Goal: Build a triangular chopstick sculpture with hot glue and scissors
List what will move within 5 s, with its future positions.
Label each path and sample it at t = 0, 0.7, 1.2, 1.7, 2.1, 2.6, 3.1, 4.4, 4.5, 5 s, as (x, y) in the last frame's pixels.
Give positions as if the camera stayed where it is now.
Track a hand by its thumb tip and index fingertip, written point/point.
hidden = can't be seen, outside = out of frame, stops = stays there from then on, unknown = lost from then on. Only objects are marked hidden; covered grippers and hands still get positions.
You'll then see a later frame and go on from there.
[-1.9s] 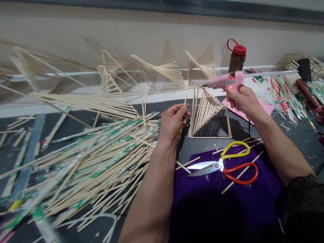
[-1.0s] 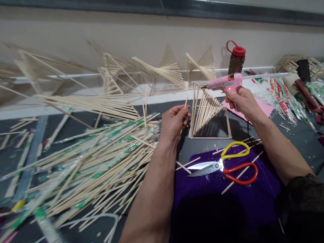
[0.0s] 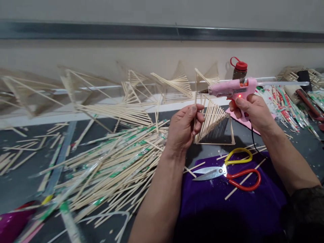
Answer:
pink hot glue gun: (236, 89) (236, 89) (271, 85) (264, 120) (267, 120) stops
single wooden chopstick: (195, 113) (197, 113) (200, 106) (208, 111) (221, 113) (217, 110) (210, 116) (204, 119) stops
left hand: (200, 103)/(202, 109) (203, 104)/(205, 110) (204, 106)/(207, 106) (217, 113)/(213, 112) (228, 117)/(222, 118) (218, 120)/(217, 119) (205, 131)/(202, 129) (198, 129)/(199, 128) stops
right hand: (233, 96)/(232, 108) (231, 98)/(234, 111) (261, 90)/(261, 98) (267, 116)/(271, 123) (226, 111)/(225, 111) (221, 92)/(225, 98) (218, 94)/(218, 99) (211, 99)/(205, 101) (211, 100)/(205, 101) (210, 97)/(211, 105)

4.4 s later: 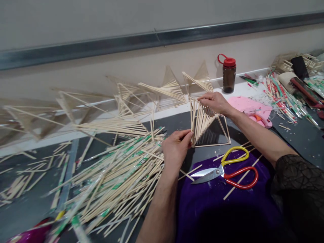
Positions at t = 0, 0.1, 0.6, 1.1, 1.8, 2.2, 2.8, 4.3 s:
triangular chopstick sculpture: (206, 123) (206, 123) (206, 123) (206, 123) (202, 125) (201, 126) (202, 123) (200, 126)
left hand: (192, 133)/(193, 131) (192, 133)/(193, 132) (192, 132)/(193, 131) (192, 132)/(193, 132) (192, 135)/(192, 134) (192, 135)/(191, 130) (196, 138)/(195, 133) (204, 139)/(201, 138)
right hand: (200, 101)/(195, 103) (200, 101)/(196, 104) (199, 99)/(202, 107) (199, 99)/(200, 106) (199, 100)/(198, 103) (199, 100)/(198, 102) (199, 100)/(198, 102) (227, 120)/(226, 122)

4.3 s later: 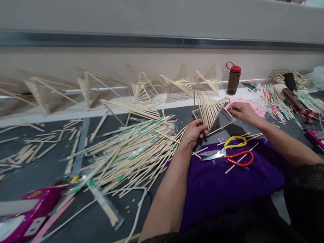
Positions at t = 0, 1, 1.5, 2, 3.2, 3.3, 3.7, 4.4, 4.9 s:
pink hot glue gun: (255, 112) (255, 112) (255, 112) (263, 105) (263, 105) (256, 109) (245, 121) (235, 124) (239, 129)
left hand: (210, 126)/(207, 125) (213, 121)/(210, 125) (213, 122)/(210, 125) (212, 122)/(210, 125) (213, 122)/(210, 126) (213, 122)/(211, 126) (213, 121)/(211, 125) (203, 115)/(201, 119) (221, 129)/(220, 131)
right hand: (230, 112)/(229, 114) (243, 113)/(243, 116) (263, 115)/(261, 114) (262, 111)/(262, 113) (265, 111)/(258, 112) (261, 115)/(255, 117) (248, 126)/(245, 124) (241, 131)/(242, 127) (244, 135)/(242, 131)

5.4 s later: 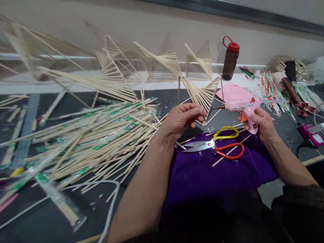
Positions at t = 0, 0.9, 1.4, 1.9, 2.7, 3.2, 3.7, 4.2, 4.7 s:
pink hot glue gun: (245, 108) (240, 111) (239, 111) (238, 113) (238, 112) (241, 111) (240, 110) (235, 115) (231, 115)
left hand: (204, 111)/(203, 112) (164, 241)/outside (172, 238)/(194, 240) (177, 231)/(195, 223) unknown
right hand: (248, 117)/(246, 114) (243, 119)/(242, 116) (242, 120)/(242, 117) (240, 121)/(240, 119) (241, 121)/(240, 118) (244, 120)/(242, 116) (241, 118)/(242, 115) (236, 122)/(234, 117) (230, 122)/(230, 118)

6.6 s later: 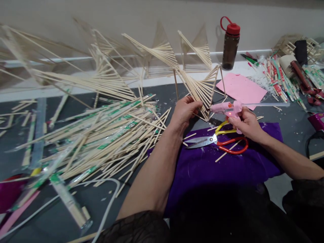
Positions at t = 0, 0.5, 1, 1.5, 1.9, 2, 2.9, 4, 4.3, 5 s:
pink hot glue gun: (230, 109) (228, 109) (227, 109) (226, 110) (223, 115) stops
right hand: (229, 119)/(231, 119) (226, 120)/(229, 120) (225, 119)/(227, 119) (225, 121)/(226, 116) (223, 125)/(220, 114) (223, 125)/(221, 115) (222, 123)/(222, 118) stops

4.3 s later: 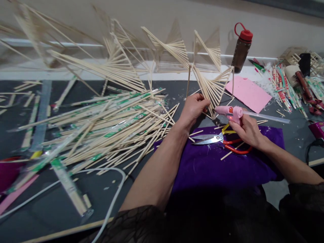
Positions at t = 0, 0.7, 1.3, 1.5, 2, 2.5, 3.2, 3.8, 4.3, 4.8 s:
pink hot glue gun: (232, 112) (231, 113) (232, 112) (233, 114) (242, 112) (240, 113) (258, 104) (262, 101) (278, 95) (261, 87)
triangular chopstick sculpture: (212, 89) (212, 89) (212, 89) (211, 89) (213, 90) (215, 90) (219, 89) stops
left hand: (210, 103)/(209, 103) (209, 102)/(208, 103) (209, 102)/(208, 103) (209, 102)/(208, 103) (212, 105)/(209, 105) (213, 107)/(210, 106) (201, 93)/(194, 92) (212, 97)/(207, 95) (210, 97)/(206, 96) (268, 120)/(255, 118)
right hand: (231, 122)/(230, 117) (230, 122)/(229, 117) (230, 122)/(231, 119) (231, 123)/(233, 120) (239, 120)/(242, 123) (238, 121)/(238, 122) (256, 105)/(252, 106) (262, 98)/(260, 101) (277, 92)/(276, 96) (255, 92)/(255, 94)

